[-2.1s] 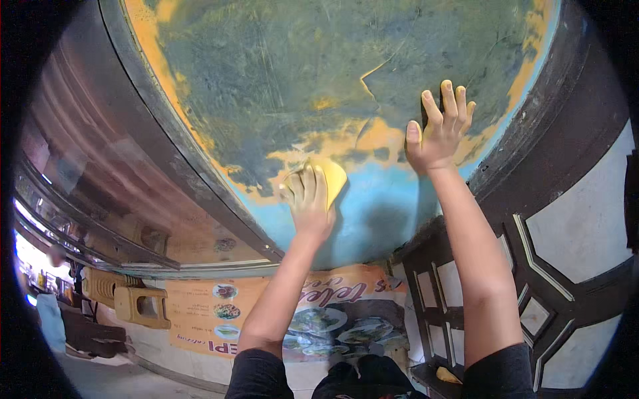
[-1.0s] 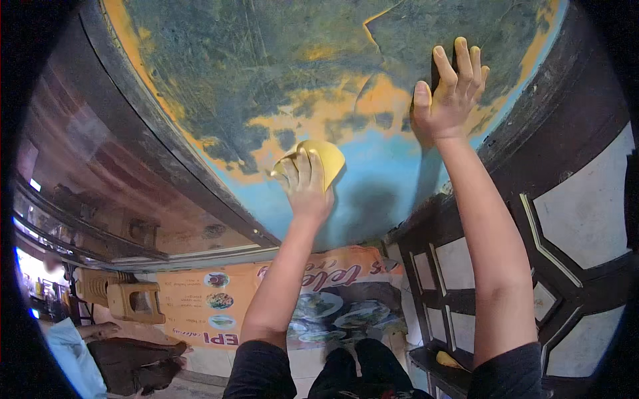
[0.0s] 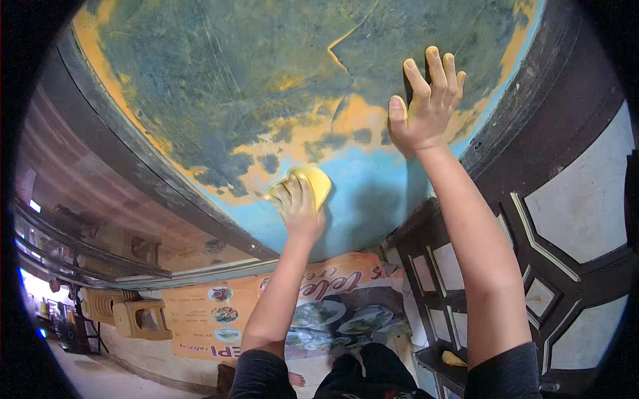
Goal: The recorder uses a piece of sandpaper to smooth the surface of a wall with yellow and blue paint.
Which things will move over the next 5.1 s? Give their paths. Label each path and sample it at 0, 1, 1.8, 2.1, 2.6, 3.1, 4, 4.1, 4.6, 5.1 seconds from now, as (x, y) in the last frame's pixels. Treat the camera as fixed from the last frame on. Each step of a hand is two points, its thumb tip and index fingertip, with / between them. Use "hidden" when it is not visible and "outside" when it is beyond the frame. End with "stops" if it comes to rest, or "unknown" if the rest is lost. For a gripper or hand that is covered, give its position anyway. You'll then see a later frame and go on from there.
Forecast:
yellow sandpaper sheet: (307, 187) (307, 194) (307, 200) (302, 185) (303, 202) (313, 184) (311, 194) (308, 168) (291, 160) (308, 164)
left hand: (314, 201)/(299, 176) (315, 206)/(300, 178) (314, 209)/(298, 183) (310, 202)/(290, 176) (305, 211)/(290, 185) (316, 195)/(306, 168) (320, 206)/(303, 181) (319, 188)/(296, 161) (310, 184)/(288, 158) (316, 186)/(298, 160)
right hand: (392, 96)/(401, 63) (394, 96)/(404, 62) (395, 95)/(404, 61) (398, 93)/(411, 58) (398, 94)/(410, 59) (397, 94)/(410, 58) (399, 93)/(411, 58) stops

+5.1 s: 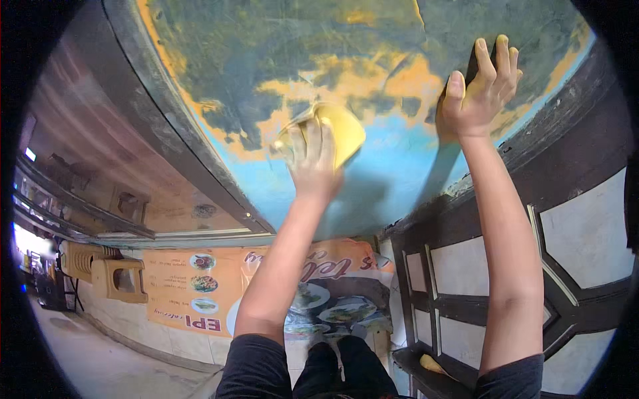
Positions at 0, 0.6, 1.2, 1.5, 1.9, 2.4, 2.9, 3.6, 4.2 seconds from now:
yellow sandpaper sheet: (329, 133) (311, 174) (328, 159) (339, 171) (276, 167) (275, 175) (289, 202) (311, 148) (335, 165)
left hand: (333, 158)/(320, 125) (315, 184)/(308, 154) (329, 173)/(324, 144) (334, 183)/(338, 157) (291, 183)/(274, 157) (283, 188)/(269, 163) (297, 213)/(283, 191) (313, 166)/(303, 136) (336, 181)/(337, 148)
right hand: (452, 72)/(473, 41) (447, 73)/(469, 41) (450, 74)/(472, 42) (451, 73)/(472, 42) (455, 73)/(477, 42) (457, 72)/(480, 40) (461, 67)/(484, 35) (458, 70)/(481, 39) (447, 76)/(468, 43)

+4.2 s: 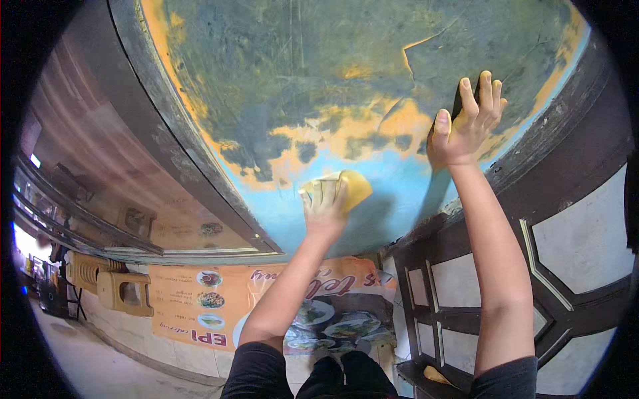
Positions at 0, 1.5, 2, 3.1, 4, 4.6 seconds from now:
yellow sandpaper sheet: (341, 190) (341, 186) (344, 145) (320, 189) (294, 176) (354, 30)
left hand: (343, 204)/(344, 174) (343, 202)/(332, 174) (351, 176)/(344, 141) (320, 203)/(306, 174) (298, 194)/(287, 162) (368, 60)/(395, 18)

